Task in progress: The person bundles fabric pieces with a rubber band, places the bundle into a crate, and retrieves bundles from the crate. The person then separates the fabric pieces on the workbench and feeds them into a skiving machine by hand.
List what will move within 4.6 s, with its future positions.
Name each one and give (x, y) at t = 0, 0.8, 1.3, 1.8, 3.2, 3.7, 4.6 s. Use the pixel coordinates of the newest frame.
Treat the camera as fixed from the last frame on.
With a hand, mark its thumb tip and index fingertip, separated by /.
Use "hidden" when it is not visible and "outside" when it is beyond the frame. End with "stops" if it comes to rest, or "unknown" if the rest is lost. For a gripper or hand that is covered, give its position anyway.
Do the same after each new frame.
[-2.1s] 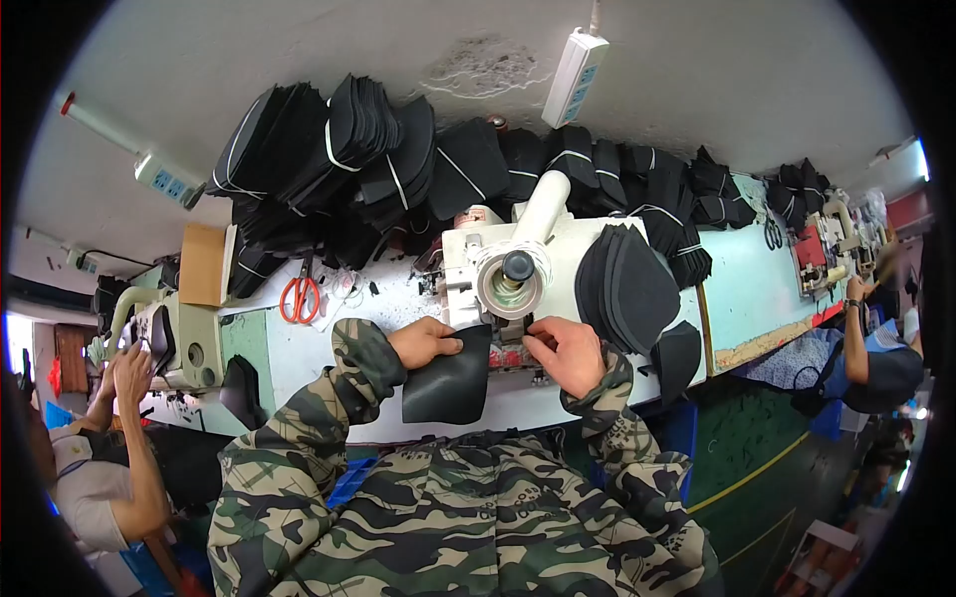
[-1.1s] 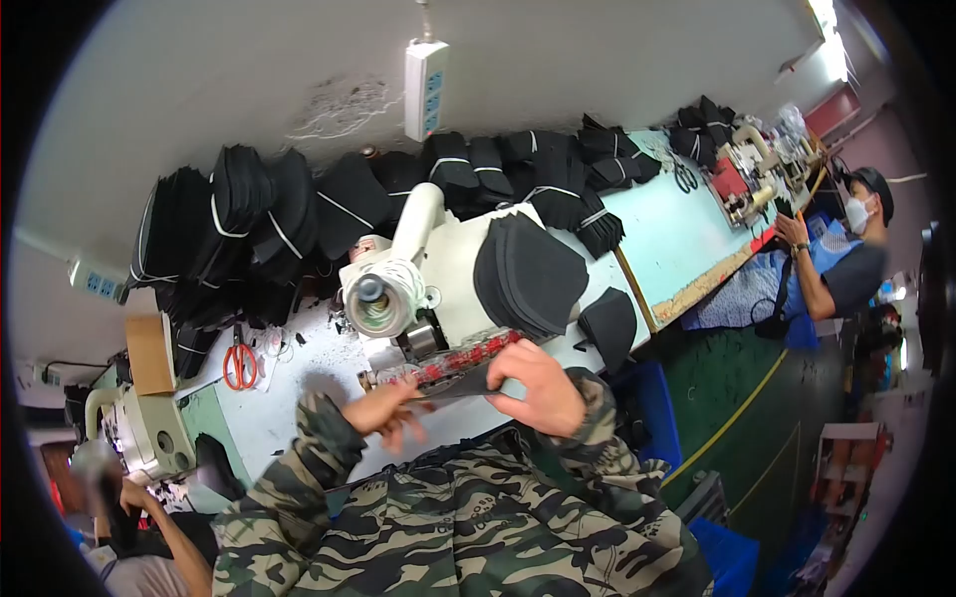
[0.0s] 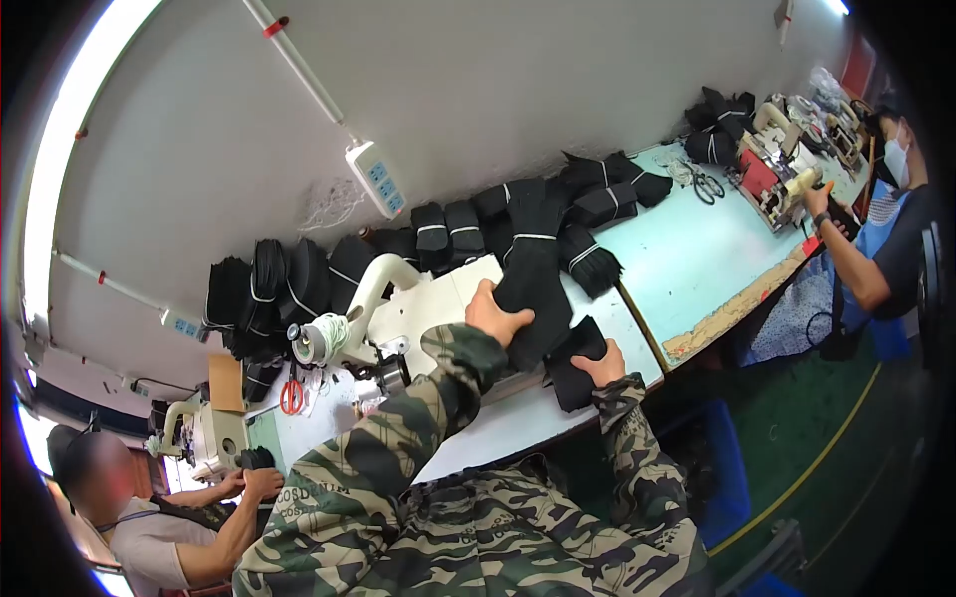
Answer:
thick stack of black fabric pieces: (533, 310) (426, 303) (424, 309) (441, 311) (371, 549) (422, 584) outside
white rubber band: hidden hidden hidden hidden (331, 572) (424, 590) outside
left hand: (531, 314)/(497, 294) (429, 337)/(437, 300) (370, 305)/(393, 287) (329, 393)/(328, 376) (326, 584)/(326, 559) outside outside
right hand: (577, 358)/(600, 346) (455, 352)/(447, 268) (448, 342)/(440, 257) (439, 326)/(446, 266) (367, 554)/(362, 533) (414, 578)/(414, 572) outside

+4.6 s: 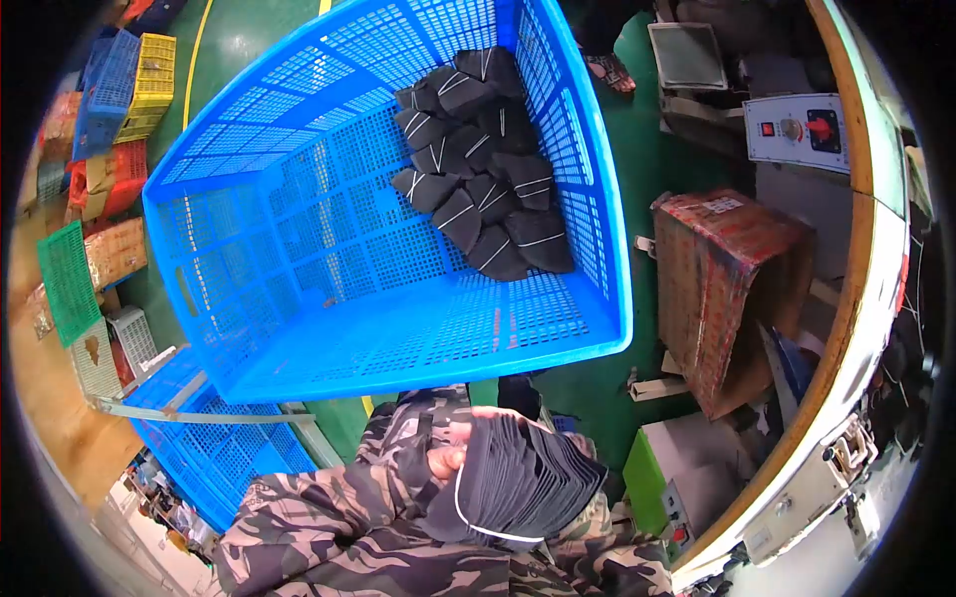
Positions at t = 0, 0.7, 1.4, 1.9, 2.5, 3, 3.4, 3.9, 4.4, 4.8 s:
thick stack of black fabric pieces: (515, 481) (463, 274) (501, 259) (510, 261) hidden hidden hidden hidden hidden hidden
white rubber band: (490, 531) (461, 269) (497, 256) (506, 259) hidden hidden hidden hidden hidden hidden
large blue plastic crate: (388, 216) (388, 216) (426, 213) (417, 196) (196, 438) stops
left hand: (490, 463)/(506, 446) (444, 260)/(447, 252) (483, 263)/(468, 224) (508, 258)/(487, 219) (519, 516)/(519, 497) outside outside outside (286, 591)/(279, 592) (241, 521)/(243, 525)
right hand: (526, 437)/(502, 393) (640, 304)/(672, 281) (617, 313)/(628, 296) (620, 314)/(635, 296) (561, 522)/(567, 506) (519, 591)/(519, 575) outside outside/(327, 596) (279, 582)/(285, 579) (234, 481)/(231, 471)

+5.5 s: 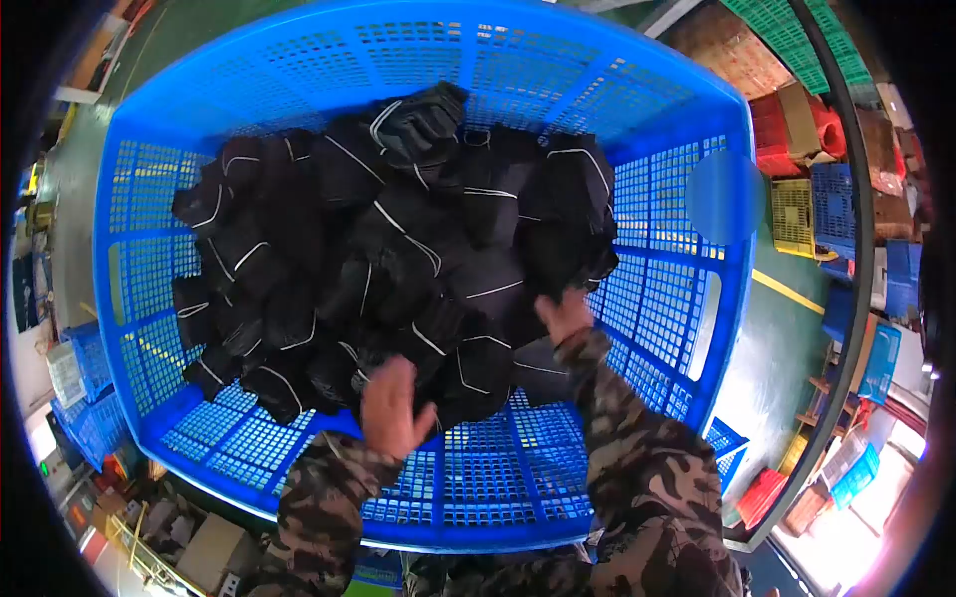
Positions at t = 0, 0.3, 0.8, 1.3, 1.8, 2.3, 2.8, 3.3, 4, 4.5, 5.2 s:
wide black fabric bundle with white band: (575, 182) (574, 176) (574, 165) (477, 312) (422, 446) (420, 432) (426, 432) (425, 432) (420, 432) outside outside
rounded black fabric bundle: (565, 257) (565, 257) (565, 257) (565, 257) (565, 257) (567, 236) (549, 240) (547, 242) (558, 229) (421, 483) outside
left hand: (432, 409)/(409, 364) (469, 409)/(437, 374) (468, 401)/(437, 366) (407, 342)/(395, 305) (403, 463)/(385, 398) (401, 449)/(375, 386) (406, 450)/(382, 386) (409, 452)/(383, 387) (401, 449)/(370, 380) outside/(321, 543) outside
right hand: (539, 301)/(568, 284) (555, 217)/(595, 175) (556, 194)/(587, 150) (533, 342)/(521, 267) (574, 277)/(626, 253) (557, 267)/(613, 245) (526, 268)/(576, 246) (537, 274)/(581, 235) (561, 252)/(599, 226) (443, 514)/(440, 430) outside/(416, 595)

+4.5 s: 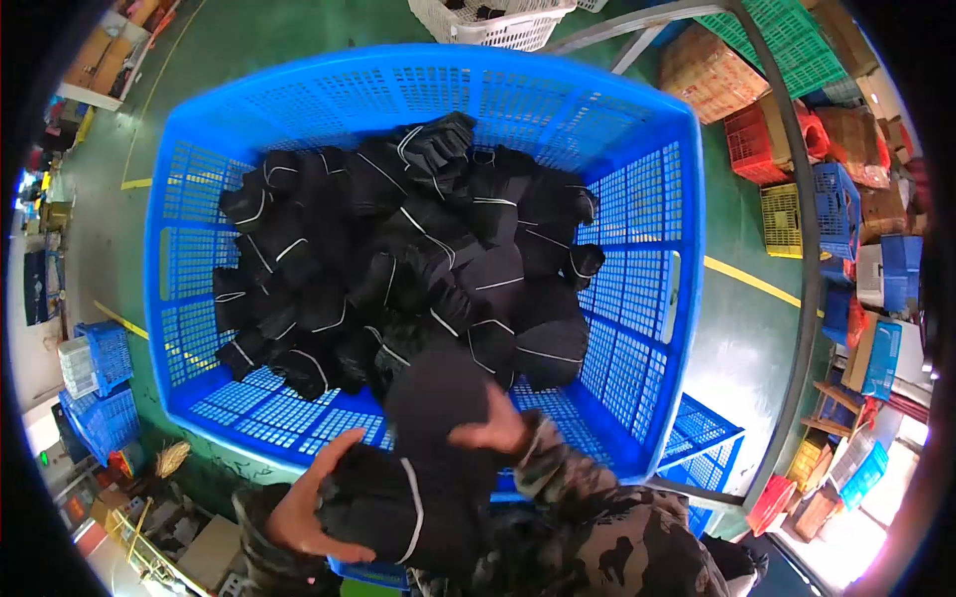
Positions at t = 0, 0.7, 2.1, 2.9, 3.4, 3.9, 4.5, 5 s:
wide black fabric bundle with white band: (396, 510) outside (408, 543) hidden hidden outside (491, 511) (499, 516)
rounded black fabric bundle: (439, 400) (432, 578) hidden outside outside hidden hidden hidden
small black fabric bundle with white band: (583, 263) (583, 263) (570, 206) (377, 580) hidden hidden hidden hidden
curved black fabric bundle with white band: hidden hidden hidden hidden hidden (571, 292) (581, 263) (578, 263)
left hand: (369, 558)/(356, 438) outside/(405, 596) (411, 513)/(462, 525) outside outside outside/(514, 594) (506, 479)/(543, 489) (511, 487)/(545, 498)
right hand: (455, 438)/(455, 367) (470, 586)/(427, 526) (554, 261)/(550, 228) outside outside (586, 304)/(594, 284) (574, 263)/(596, 242) (574, 270)/(584, 250)

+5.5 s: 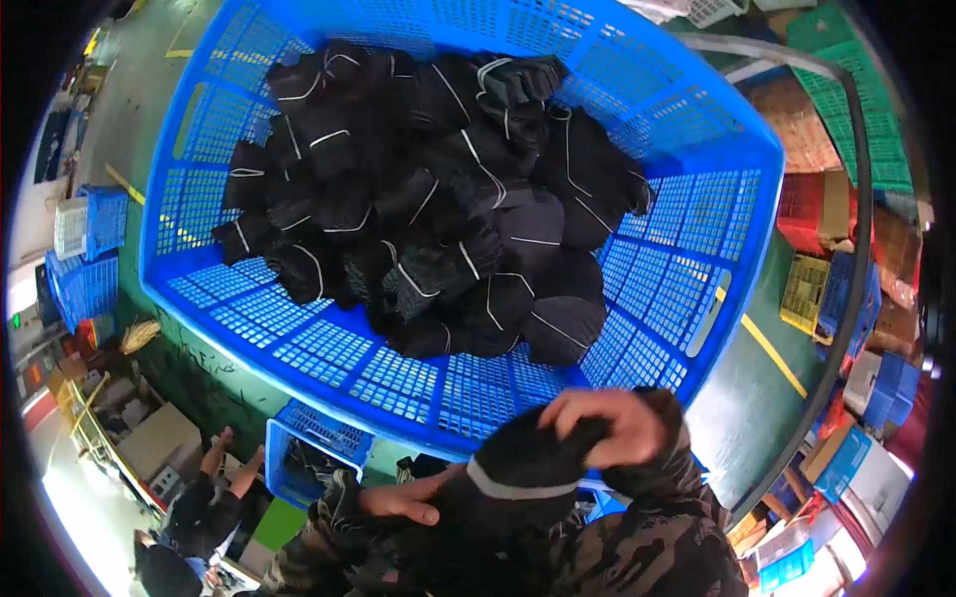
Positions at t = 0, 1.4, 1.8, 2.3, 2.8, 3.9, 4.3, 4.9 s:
rounded black fabric bundle: hidden hidden hidden (376, 568) outside hidden hidden hidden
curved black fabric bundle with white band: (526, 470) (475, 501) (472, 511) hidden hidden (427, 557) (446, 507) (438, 501)
angular black fabric bundle with white band: hidden (471, 192) (515, 189) (372, 396) outside hidden hidden hidden
black fabric bundle with crossed bands: hidden hidden hidden hidden hidden (504, 347) (520, 293) (491, 316)
left hand: (443, 520)/(485, 473) (408, 497)/(447, 479) (405, 508)/(445, 491) (385, 569)/(410, 535) outside/(377, 585) (370, 551)/(417, 533) (381, 495)/(429, 483) (372, 486)/(424, 477)
right hand: (593, 464)/(569, 435) (490, 214)/(494, 166) (510, 219)/(532, 183) (378, 413)/(374, 403) outside (519, 310)/(529, 291) (494, 296)/(514, 289) (527, 330)/(530, 277)

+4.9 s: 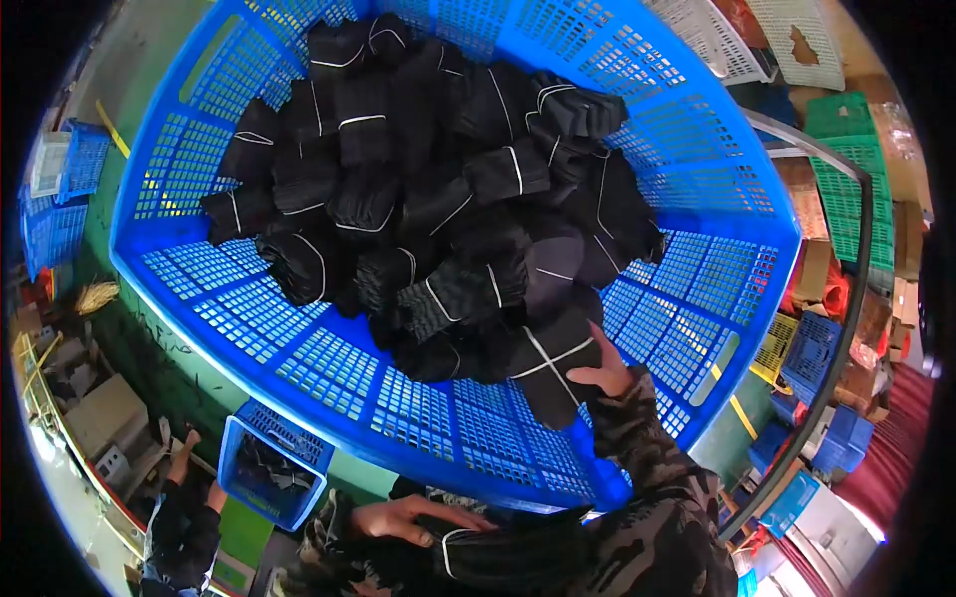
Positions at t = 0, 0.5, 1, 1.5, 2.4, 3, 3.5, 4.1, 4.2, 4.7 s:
curved black fabric bundle with white band: (505, 552) (493, 542) (484, 516) (481, 504) (482, 491) hidden hidden outside outside outside
black fabric bundle with crossed bands: (553, 363) (500, 249) (546, 286) stops
long black fabric bundle with double band: (580, 110) (580, 110) (580, 110) (580, 110) (527, 99) (294, 342) (291, 574) hidden hidden hidden
left hand: (430, 544)/(480, 528) (420, 536)/(464, 515) (413, 512)/(461, 496) (410, 510)/(447, 490) (415, 485)/(442, 478) (366, 586)/(390, 573) outside outside outside outside
right hand: (568, 374)/(571, 319) (521, 260)/(522, 207) (559, 294)/(565, 260) (510, 139)/(533, 124) (518, 124)/(550, 110) (380, 414)/(368, 363) (308, 585)/(288, 566) outside outside outside

